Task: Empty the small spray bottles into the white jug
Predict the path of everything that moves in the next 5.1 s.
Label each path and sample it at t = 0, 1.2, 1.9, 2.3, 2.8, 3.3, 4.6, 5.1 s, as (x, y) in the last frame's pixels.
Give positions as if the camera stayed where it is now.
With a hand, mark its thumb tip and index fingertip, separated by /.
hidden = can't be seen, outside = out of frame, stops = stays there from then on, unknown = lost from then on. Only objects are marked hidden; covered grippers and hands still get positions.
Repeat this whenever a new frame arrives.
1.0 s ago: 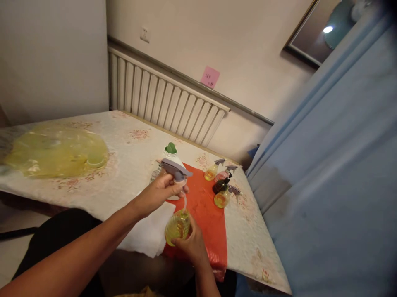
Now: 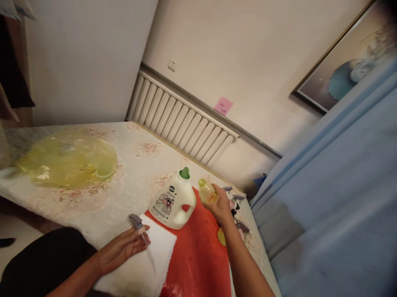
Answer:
ribbed clear yellow spray bottle: hidden (201, 177) (201, 174) (200, 171) (197, 170) (195, 171) (199, 233) (199, 247)
gray trigger spray head with tube: (137, 223) (136, 223) (136, 223) (136, 223) (136, 224) (137, 224) (172, 182) (195, 186)
left hand: (141, 229)/(149, 228) (141, 230)/(149, 228) (140, 232)/(148, 228) (141, 231)/(148, 228) (140, 232)/(148, 229) (141, 231)/(149, 229) (184, 193)/(184, 187) (207, 199)/(204, 196)

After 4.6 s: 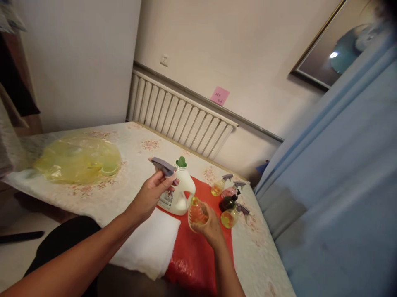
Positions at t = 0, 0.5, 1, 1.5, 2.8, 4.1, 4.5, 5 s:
ribbed clear yellow spray bottle: (197, 214) (198, 226) (195, 227) (193, 229) (200, 245) (200, 236) stops
gray trigger spray head with tube: (164, 167) (185, 169) (194, 194) (195, 196) (204, 221) stops
left hand: (175, 176)/(177, 172) (196, 179)/(195, 178) (200, 207)/(201, 208) (201, 208)/(203, 205) (203, 233)/(205, 231) (202, 241)/(204, 231) stops
right hand: (193, 223)/(199, 203) (193, 237)/(201, 212) (189, 237)/(196, 212) (188, 240)/(195, 213) (192, 254)/(198, 231) (206, 231)/(205, 225) (204, 232)/(206, 228) (204, 231)/(202, 225)

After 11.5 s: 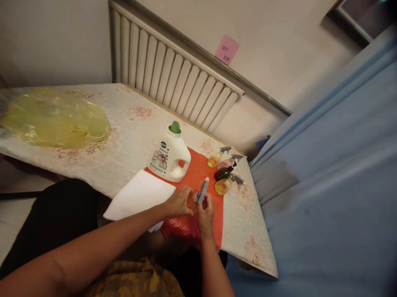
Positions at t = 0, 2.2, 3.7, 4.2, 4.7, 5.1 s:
ribbed clear yellow spray bottle: (192, 202) hidden (183, 136) stops
gray trigger spray head with tube: (203, 191) hidden (185, 125) stops
round clear yellow spray bottle: (223, 186) (223, 186) (223, 186) (221, 186) (222, 184) (235, 188)
gray spray head with pale trigger: (237, 179) (237, 179) (237, 179) (236, 178) (236, 178) (252, 182)
left hand: (192, 213)/(193, 195) (165, 194)/(169, 188) unknown

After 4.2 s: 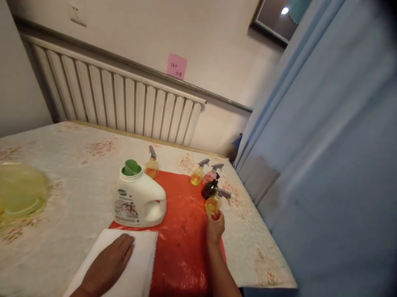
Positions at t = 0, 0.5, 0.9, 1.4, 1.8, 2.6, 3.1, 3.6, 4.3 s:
round clear yellow spray bottle: (213, 206) (214, 203) (227, 202) (190, 245) (178, 264) (176, 263) (177, 260) (178, 257) (176, 265)
gray spray head with pale trigger: (224, 195) (224, 193) (241, 193) (202, 221) (185, 240) (175, 240) (177, 236) (178, 244) (161, 263)
left hand: (134, 246)/(135, 240) (133, 246)/(135, 239) (134, 245)/(135, 240) (175, 244)/(177, 228) (186, 251)/(192, 235) (181, 259)/(181, 241) (179, 261)/(174, 224) (162, 249)/(160, 251) (172, 270)/(173, 243)
right hand: (209, 211)/(217, 209) (209, 201)/(218, 199) (222, 201)/(232, 199) (187, 254)/(193, 227) (171, 275)/(176, 243) (168, 273)/(177, 242) (171, 272)/(178, 240) (173, 270)/(181, 237) (164, 278)/(173, 245)

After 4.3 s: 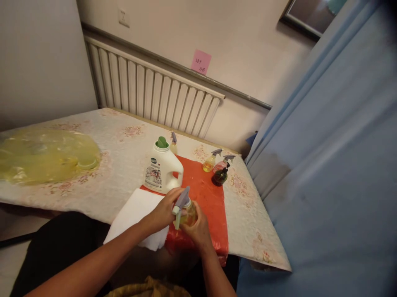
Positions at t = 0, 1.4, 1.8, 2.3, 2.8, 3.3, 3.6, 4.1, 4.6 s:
round clear yellow spray bottle: (188, 216) hidden (183, 148) (176, 144) (176, 143) (175, 142) (174, 139) (171, 139) (167, 137)
gray spray head with pale trigger: (182, 200) (134, 189) (130, 195) stops
left hand: (188, 211)/(189, 197) (148, 190)/(149, 189) (142, 195)/(147, 195) stops

